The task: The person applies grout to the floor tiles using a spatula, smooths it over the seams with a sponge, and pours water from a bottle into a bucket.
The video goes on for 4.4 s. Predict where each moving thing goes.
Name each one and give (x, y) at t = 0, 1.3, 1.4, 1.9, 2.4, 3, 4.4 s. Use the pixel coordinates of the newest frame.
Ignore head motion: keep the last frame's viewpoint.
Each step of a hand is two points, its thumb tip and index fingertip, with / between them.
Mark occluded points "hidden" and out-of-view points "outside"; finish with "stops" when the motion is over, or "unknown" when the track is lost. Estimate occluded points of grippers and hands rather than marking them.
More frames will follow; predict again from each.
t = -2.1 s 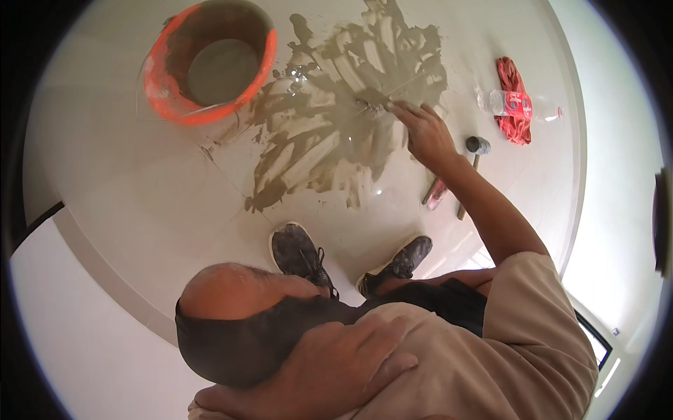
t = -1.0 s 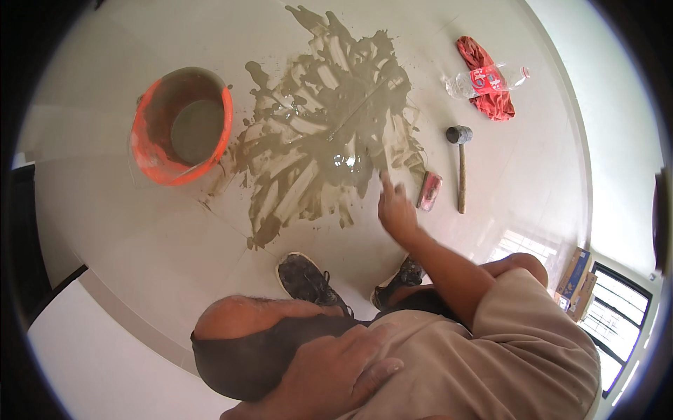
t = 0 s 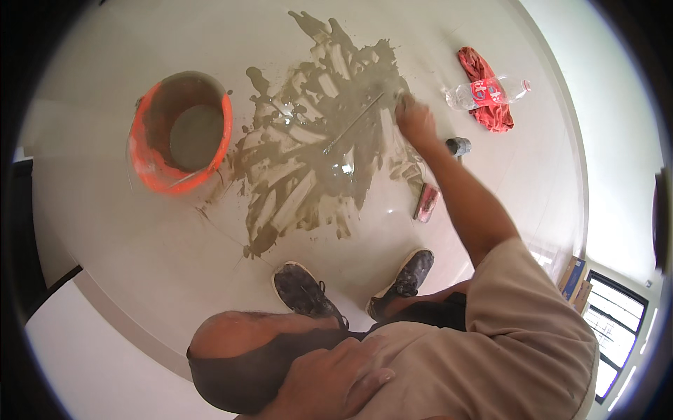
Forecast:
metal putty spatula: (397, 94) (345, 74) (357, 105) (355, 139) (344, 165) (373, 198) (362, 144)
left hand: (389, 372)/(378, 343) (383, 368)/(381, 332) (382, 374)/(379, 338) (392, 379)/(388, 345) (394, 381)/(386, 345) (386, 380)/(391, 346) (402, 373)/(401, 339)
right hand: (399, 103)/(403, 102) (348, 77)/(351, 81) (366, 108)/(366, 108) (368, 148)/(362, 137) (366, 182)/(355, 167) (383, 226)/(379, 202) (371, 166)/(370, 156)

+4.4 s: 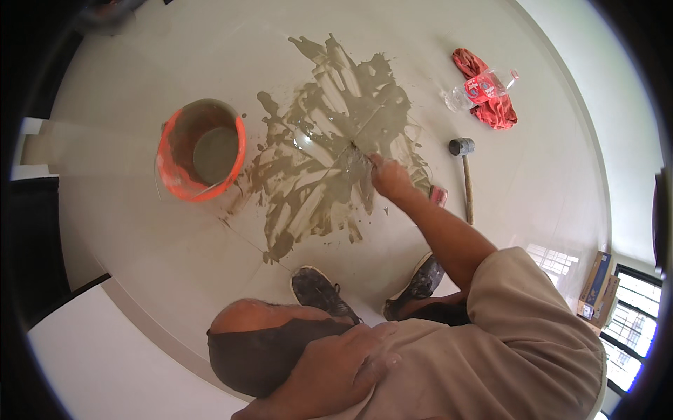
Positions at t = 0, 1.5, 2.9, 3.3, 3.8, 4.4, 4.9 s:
metal putty spatula: (365, 155) (383, 154) (353, 174) (377, 174) (360, 167) (363, 155) (370, 146)
left hand: (395, 359)/(395, 326) (390, 359)/(388, 325) (395, 368)/(389, 333) stops
right hand: (375, 176)/(374, 166) (392, 168)/(394, 158) (363, 193)/(360, 177) (382, 192)/(380, 180) (370, 191)/(367, 175) (373, 162)/(366, 159) (376, 156)/(371, 154)

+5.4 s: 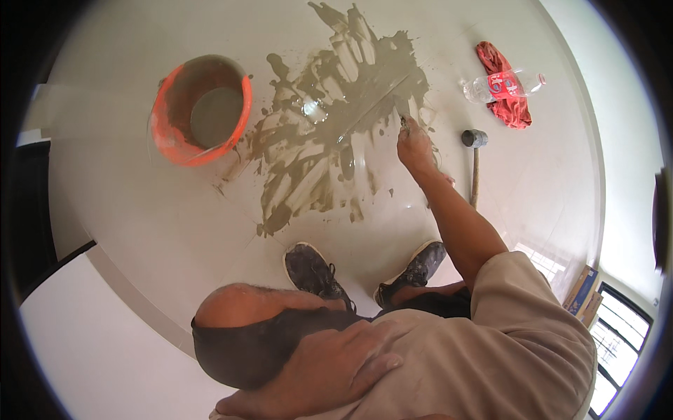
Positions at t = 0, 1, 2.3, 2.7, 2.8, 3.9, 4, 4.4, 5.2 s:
metal putty spatula: (404, 113) (391, 110) (410, 137) (397, 184) (406, 161) (362, 164) (351, 184) (324, 183) (295, 186)
left hand: (397, 363)/(390, 327) (397, 347)/(392, 310) (409, 356)/(404, 320) (389, 349)/(390, 323) (394, 321)/(399, 299) (405, 353)/(401, 342) (409, 361)/(401, 350) (402, 359)/(385, 347) (357, 341)/(348, 329)
right hand: (404, 128)/(406, 115) (402, 117)/(396, 111) (421, 150)/(417, 146) (409, 201)/(404, 187) (415, 180)/(411, 169) (361, 199)/(358, 174) (358, 225)/(352, 199) (324, 212)/(324, 187) (291, 195)/(296, 189)

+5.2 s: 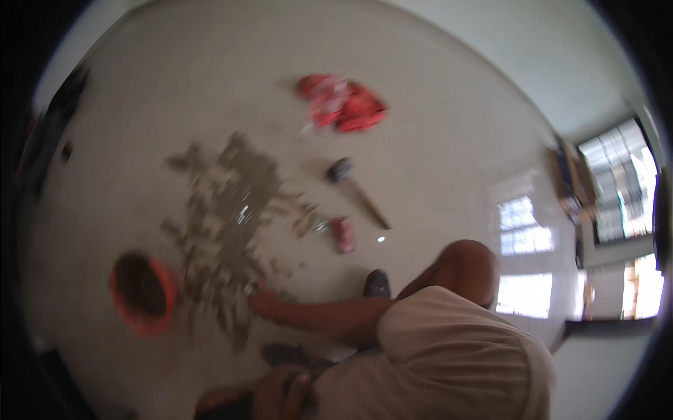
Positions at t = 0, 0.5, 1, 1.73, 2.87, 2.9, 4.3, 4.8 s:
metal putty spatula: (250, 285) (238, 294) (248, 251) (252, 168) (270, 123) (276, 129) (286, 179) (269, 190)
left hand: (307, 377)/(303, 371) (325, 360)/(318, 355) (320, 364)/(315, 356) (328, 367)/(320, 354) (311, 338)/(306, 325) (312, 335)/(307, 323) (320, 359)/(313, 347) (315, 349)/(318, 340)
right hand: (249, 294)/(252, 287) (231, 286)/(232, 284) (239, 246)/(238, 243) (263, 173)/(256, 171) (276, 131)/(270, 129) (283, 136)/(277, 134) (294, 183)/(292, 181) (280, 196)/(277, 193)

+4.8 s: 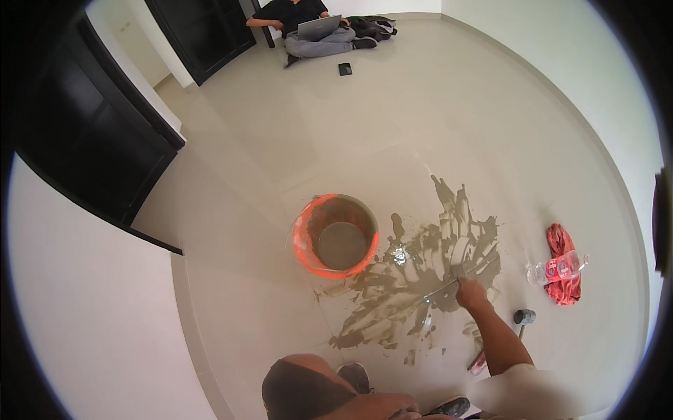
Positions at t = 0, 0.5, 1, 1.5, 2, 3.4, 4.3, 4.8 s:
metal putty spatula: (460, 275) (450, 277) (450, 285) (446, 294) (445, 308) (448, 338) (447, 334) (467, 319)
left hand: (411, 417)/(411, 412) outside outside outside outside outside stops
right hand: (463, 288)/(462, 282) (455, 291)/(453, 286) (458, 300)/(454, 290) (454, 306)/(448, 295) (449, 329)/(449, 314) (470, 339)/(473, 330) (447, 349)/(450, 335) (464, 334)/(468, 323)

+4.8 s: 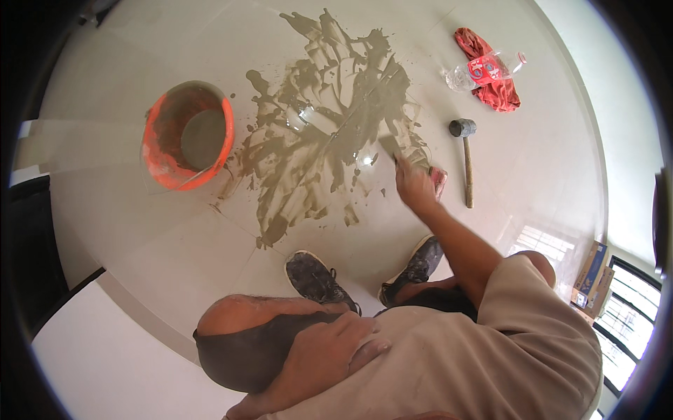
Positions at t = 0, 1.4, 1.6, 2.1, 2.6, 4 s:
metal putty spatula: (394, 151) (380, 153) stops
rubber mallet with wooden handle: (467, 154) (444, 71) (415, 35) (363, 79) (367, 73) (357, 83)
left hand: (384, 345)/(372, 328) (213, 35)/(224, 53) (193, 112)/(194, 126) (181, 115)/(182, 133) (192, 116)/(188, 126) (208, 118)/(207, 139)
right hand: (399, 169)/(398, 156) (436, 78)/(432, 82) (411, 47)/(403, 52) (375, 100)/(370, 81) (375, 91)/(372, 73) (371, 89)/(368, 72)

